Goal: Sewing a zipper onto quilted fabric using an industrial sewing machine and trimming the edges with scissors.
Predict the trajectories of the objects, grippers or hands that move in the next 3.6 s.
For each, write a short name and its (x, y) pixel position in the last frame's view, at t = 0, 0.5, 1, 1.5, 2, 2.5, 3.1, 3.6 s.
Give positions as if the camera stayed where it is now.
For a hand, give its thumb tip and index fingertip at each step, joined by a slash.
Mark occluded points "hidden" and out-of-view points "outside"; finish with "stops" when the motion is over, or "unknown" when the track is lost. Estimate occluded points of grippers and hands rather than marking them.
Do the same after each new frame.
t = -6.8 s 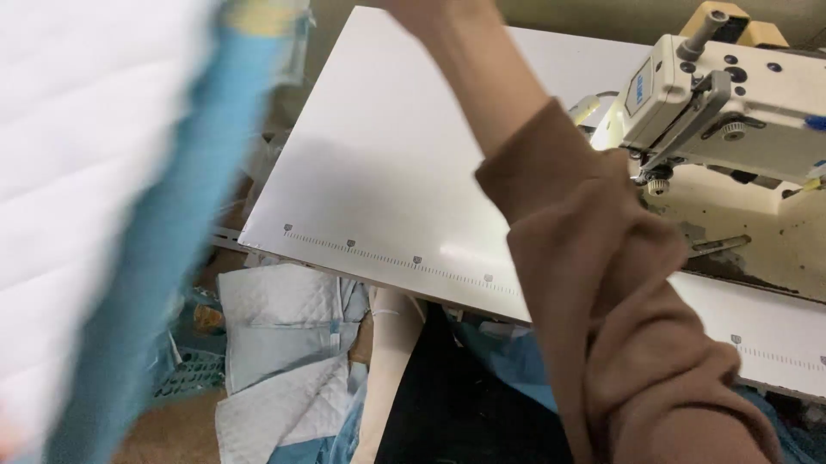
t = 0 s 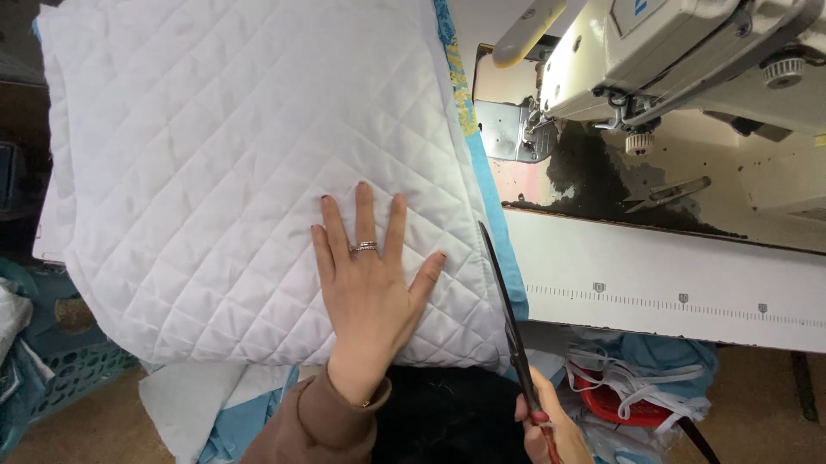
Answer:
white and blue quilted fabric panel: (265, 174) (277, 162) (275, 197) (273, 212) (274, 263) (266, 266) (264, 314) (260, 317)
large red-handled scissors: (520, 365) (512, 373) (518, 375) (511, 368) (507, 359) (507, 377) (499, 354) (498, 359)
left hand: (440, 252)/(398, 196) (415, 184)/(372, 143) (421, 235)/(373, 181) (395, 186)/(349, 141) (415, 254)/(372, 191) (410, 196)/(371, 133) (428, 284)/(389, 209) (432, 293)/(390, 219)
right hand: (526, 411)/(522, 368) (492, 394)/(516, 445) (537, 410)/(509, 379) (531, 405)/(491, 395) (537, 391)/(488, 369) (550, 405)/(488, 387) (516, 382)/(490, 369) (510, 375)/(489, 407)

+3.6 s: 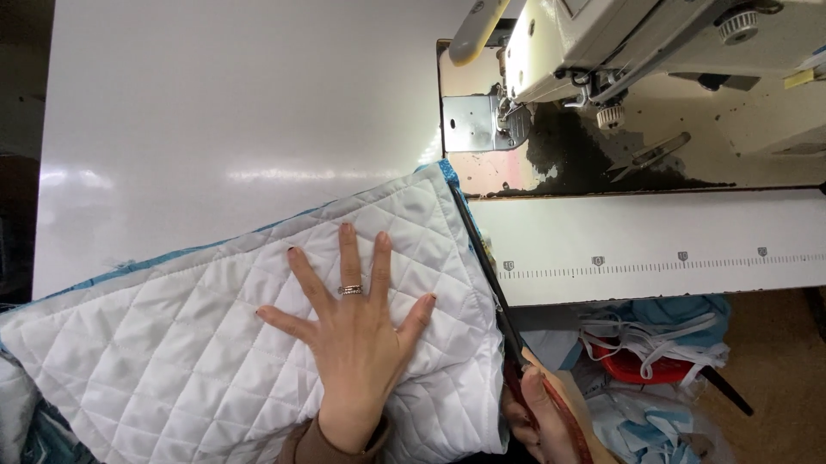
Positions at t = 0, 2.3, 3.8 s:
white and blue quilted fabric panel: (271, 354) (244, 267) (299, 287)
left hand: (436, 297)/(381, 234) (318, 158)/(286, 109) (370, 233)/(335, 178)

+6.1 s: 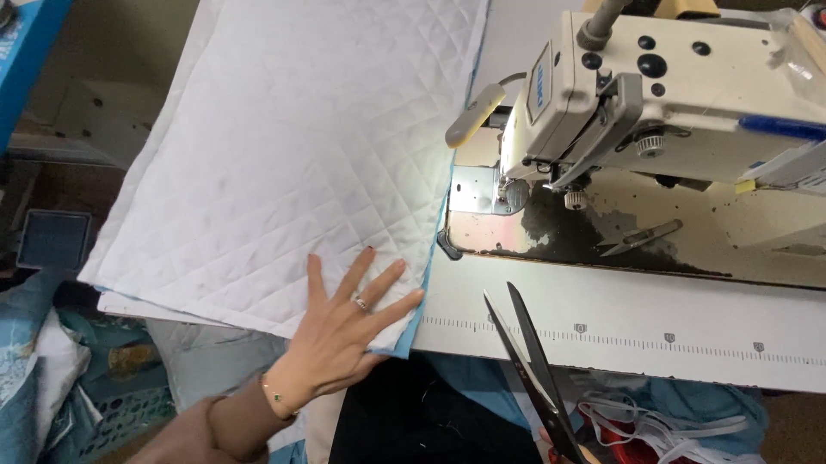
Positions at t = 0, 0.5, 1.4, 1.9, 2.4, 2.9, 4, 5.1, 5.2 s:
white and blue quilted fabric panel: (297, 161) (312, 223) (311, 200) (294, 216) (294, 220) (285, 214) (278, 252) (267, 284) (267, 286)
large red-handled scissors: hidden (543, 431) (543, 426) (536, 419) (525, 413) (527, 411) (505, 391) (490, 382) (488, 383)
left hand: (401, 360)/(420, 293) (504, 371)/(482, 291) (344, 234)/(367, 181) (389, 294)/(385, 246) (391, 300)/(391, 258) (424, 271)/(403, 217) (440, 307)/(410, 248) (433, 340)/(410, 284) (430, 336)/(409, 280)

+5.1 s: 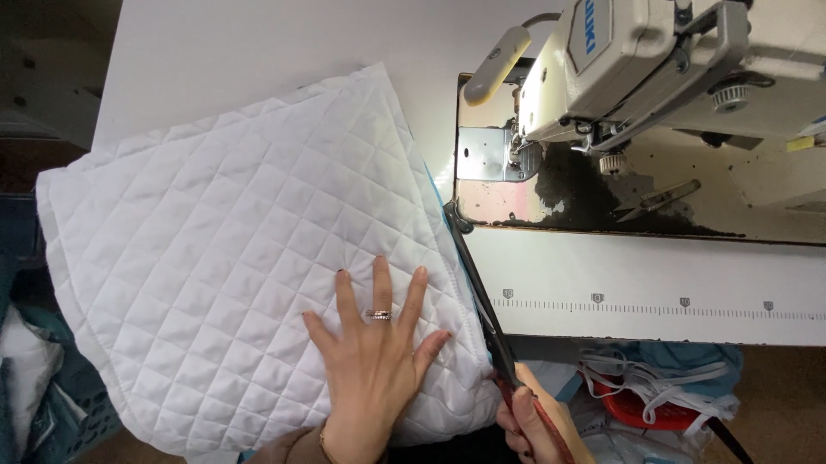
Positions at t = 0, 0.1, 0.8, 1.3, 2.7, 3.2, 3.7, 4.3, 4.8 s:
white and blue quilted fabric panel: (258, 277) (258, 280) (271, 282) (263, 282) (308, 287) (314, 285) (348, 296) (370, 306) (373, 313)
large red-handled scissors: (503, 361) (502, 363) (501, 365) (501, 382) (511, 366) (513, 371) (522, 378) (530, 370) (519, 368)
left hand: (448, 326)/(421, 268) (443, 322)/(419, 264) (407, 210)/(407, 159) (421, 229)/(404, 157) (430, 262)/(405, 195) (406, 213)/(388, 167) (415, 248)/(385, 190) (438, 281)/(396, 221) (451, 297)/(408, 237)
right hand: (521, 378)/(488, 380) (517, 380)/(489, 380) (508, 387)/(500, 349) (484, 416)/(512, 365) (489, 400)/(520, 356) (499, 402)/(522, 375) (535, 430)/(530, 366) (532, 412)/(537, 346) (505, 402)/(524, 346)

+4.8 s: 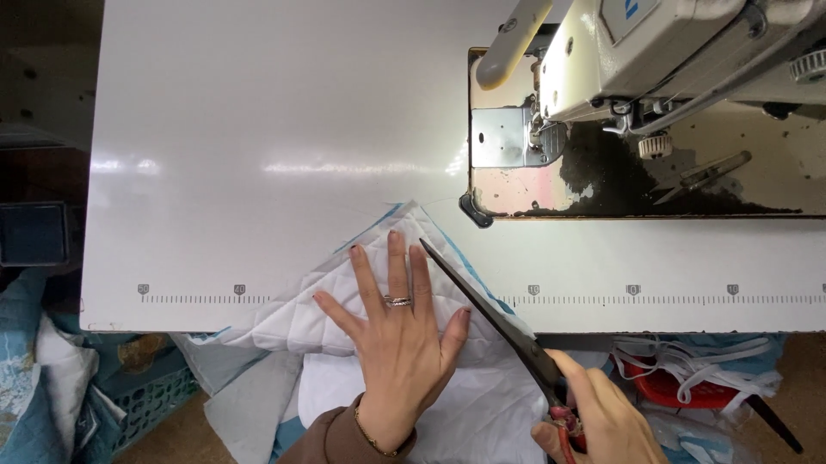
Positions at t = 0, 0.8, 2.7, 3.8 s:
white and blue quilted fabric panel: (381, 342) (374, 353) outside outside
left hand: (467, 305)/(417, 247) (466, 314)/(411, 254) outside outside
right hand: (531, 409)/(549, 347) (572, 430)/(557, 369) (610, 376)/(609, 377) (293, 346)/(198, 314)

